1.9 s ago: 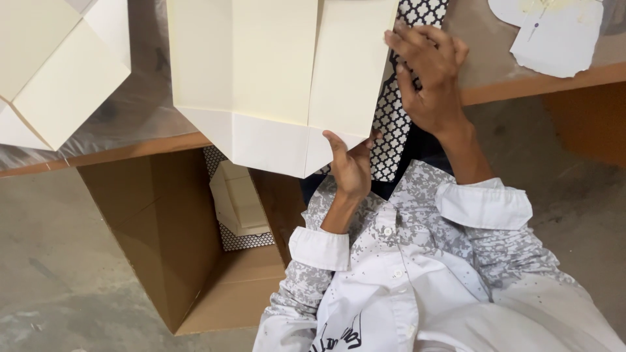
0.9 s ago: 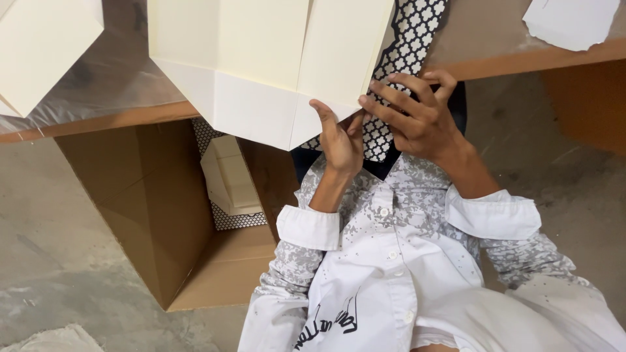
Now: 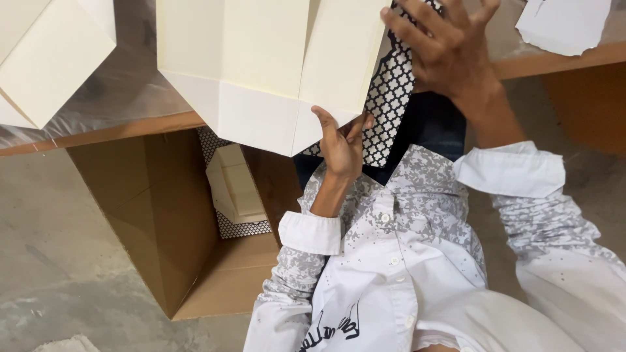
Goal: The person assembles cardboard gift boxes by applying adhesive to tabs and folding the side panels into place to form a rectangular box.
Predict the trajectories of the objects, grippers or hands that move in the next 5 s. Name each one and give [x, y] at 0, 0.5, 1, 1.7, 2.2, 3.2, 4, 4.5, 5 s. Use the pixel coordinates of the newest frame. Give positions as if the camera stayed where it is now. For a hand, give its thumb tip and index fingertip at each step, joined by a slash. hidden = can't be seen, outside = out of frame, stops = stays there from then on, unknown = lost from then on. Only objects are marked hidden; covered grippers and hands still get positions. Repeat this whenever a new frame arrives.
cream box blank with patterned cover: [276, 41] [275, 35] [276, 34] [276, 37] [273, 38] [276, 29] outside outside [321, 7]
left hand: [310, 109]/[359, 90] [309, 109]/[360, 93] [310, 107]/[359, 88] [308, 106]/[355, 86] [310, 106]/[350, 92] [311, 105]/[351, 84] [376, 79]/[351, 39] [360, 65]/[346, 66] [364, 60]/[356, 64]
right hand: [418, 23]/[389, 14] outside [442, 8]/outside [425, 23]/[402, 3] [384, 102]/[353, 98] [429, 90]/[424, 75] [560, 9]/outside [587, 18]/[589, 2] [437, 74]/[439, 45]

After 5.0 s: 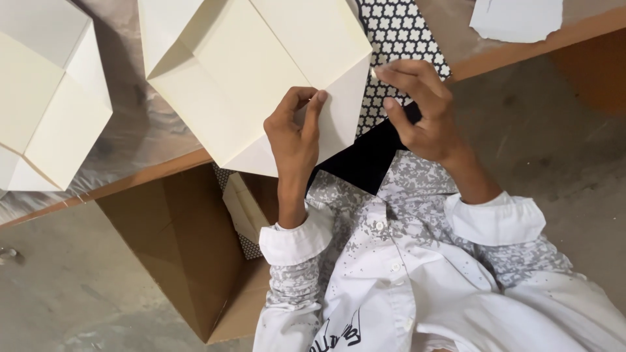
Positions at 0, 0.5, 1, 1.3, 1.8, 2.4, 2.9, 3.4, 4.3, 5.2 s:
cream box blank with patterned cover: [274, 54] [273, 57] [274, 61] [272, 60] [275, 60] [275, 59] [272, 61] [270, 66] stops
right hand: [388, 98]/[381, 73] [382, 90]/[368, 73] [375, 136]/[354, 135] [386, 97]/[368, 83] [392, 85]/[371, 68] [393, 83]/[369, 67] [390, 84]/[365, 72] [369, 133]/[353, 130] [397, 79]/[366, 74] [368, 130]/[357, 129]

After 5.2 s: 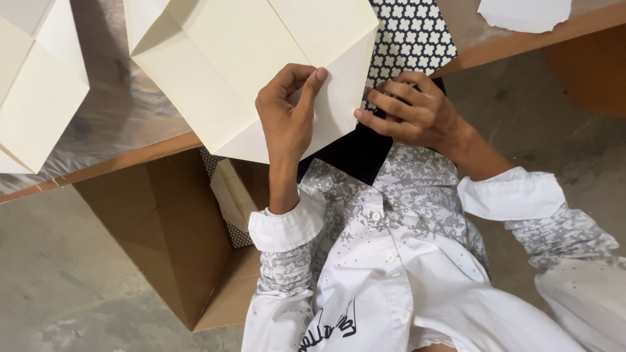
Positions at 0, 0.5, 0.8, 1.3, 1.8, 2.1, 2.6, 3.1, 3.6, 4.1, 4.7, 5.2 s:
cream box blank with patterned cover: [269, 41] [267, 43] [267, 43] [265, 38] [275, 37] [253, 25] [250, 27] outside [245, 7] [257, 15] [268, 43] [253, 9]
left hand: [320, 69]/[319, 79] [319, 69]/[319, 77] [319, 67]/[318, 76] [319, 67]/[320, 75] [332, 72]/[329, 82] [310, 32]/[317, 34] [336, 72]/[335, 67] [330, 49]/[336, 46] [346, 49]/[351, 52] [354, 52]/[352, 58] [198, 106]/[162, 108] [187, 101]/[162, 95]
right hand: [369, 114]/[357, 112] [358, 133]/[347, 126] [380, 106]/[356, 90] [375, 143]/[353, 111] [428, 76]/[465, 18] outside outside outside [435, 81]/[422, 41] [415, 78]/[430, 34] [404, 44]/outside [477, 63]/[543, 17]

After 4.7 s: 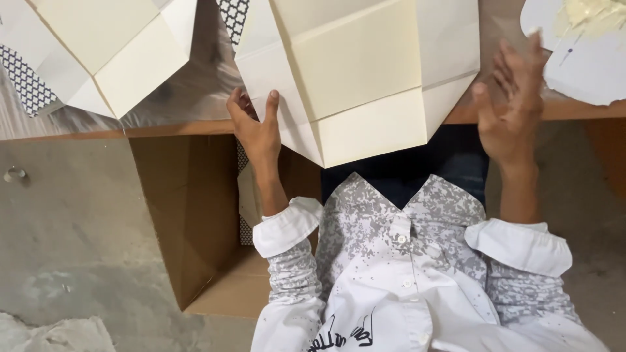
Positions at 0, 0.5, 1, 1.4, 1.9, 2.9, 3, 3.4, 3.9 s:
cream box blank with patterned cover: [352, 54] [359, 20] hidden hidden hidden hidden hidden hidden hidden
cream box blank with patterned cover: [98, 34] [98, 34] [98, 34] [59, 14] [214, 50] [376, 35] [372, 35] [365, 42] [361, 39]
left hand: [274, 93]/[240, 87] [278, 84]/[254, 74] outside [186, 43]/[135, 44] [322, 91]/[312, 85] [430, 89]/[430, 80] stops
right hand: [483, 82]/[538, 38] [547, 115]/[623, 87] [555, 141]/outside [496, 120]/[559, 88] [494, 135]/[555, 107] [482, 107]/[491, 69] [480, 100]/[488, 63] [479, 102]/[490, 68] [481, 93]/[486, 62]

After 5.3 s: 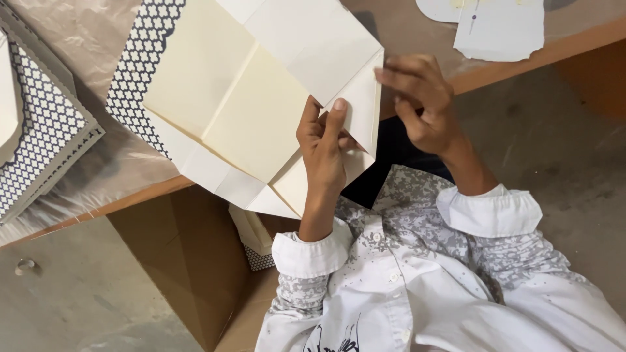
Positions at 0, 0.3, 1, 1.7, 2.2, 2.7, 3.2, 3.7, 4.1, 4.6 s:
cream box blank with patterned cover: [249, 88] [249, 76] [212, 17] [218, 28] [261, 78] [284, 105] [284, 104] [285, 101] [283, 100] [279, 96]
left hand: [339, 100]/[340, 87] [335, 78]/[336, 63] [351, 134]/[350, 124] [338, 78]/[296, 50] [354, 153]/[313, 146] [375, 189]/[337, 184] [378, 187]/[338, 183] [376, 184]/[337, 178] [375, 182]/[331, 174] [372, 179]/[326, 169]
right hand: [401, 95]/[381, 72] [397, 175]/[381, 174] [489, 24]/outside [527, 26]/[522, 5] [435, 75]/[433, 38] [418, 50]/[412, 16] [421, 53]/[409, 22] [421, 76]/[407, 50] [420, 97]/[406, 74] [417, 127]/[399, 113]

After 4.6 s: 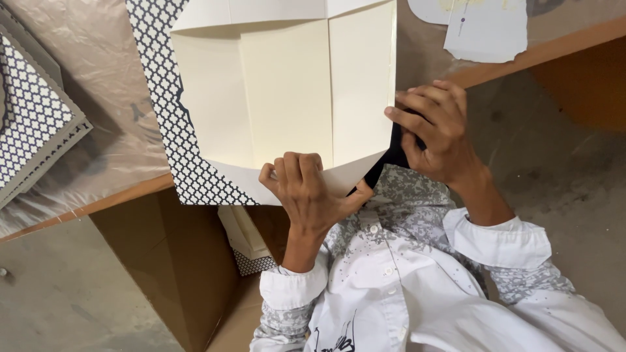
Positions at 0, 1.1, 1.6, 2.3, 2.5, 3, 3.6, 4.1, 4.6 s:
cream box blank with patterned cover: [272, 90] [273, 89] [258, 89] [235, 99] [229, 95] [235, 100] [229, 96] [240, 91] [229, 91]
left hand: [363, 176]/[318, 165] [365, 172]/[331, 146] [333, 160]/[361, 143] [314, 162]/[328, 148] [305, 156]/[317, 142] [311, 167]/[324, 156] [309, 165]/[315, 151] [313, 168]/[316, 152] [282, 183]/[307, 162]
right hand: [406, 125]/[389, 111] [383, 159]/[419, 107] [376, 145]/[400, 99] [379, 82]/[351, 60] [370, 156]/[338, 130] [385, 79]/[353, 48] [378, 145]/[342, 116] [403, 104]/[366, 81] [478, 42]/[500, 2]

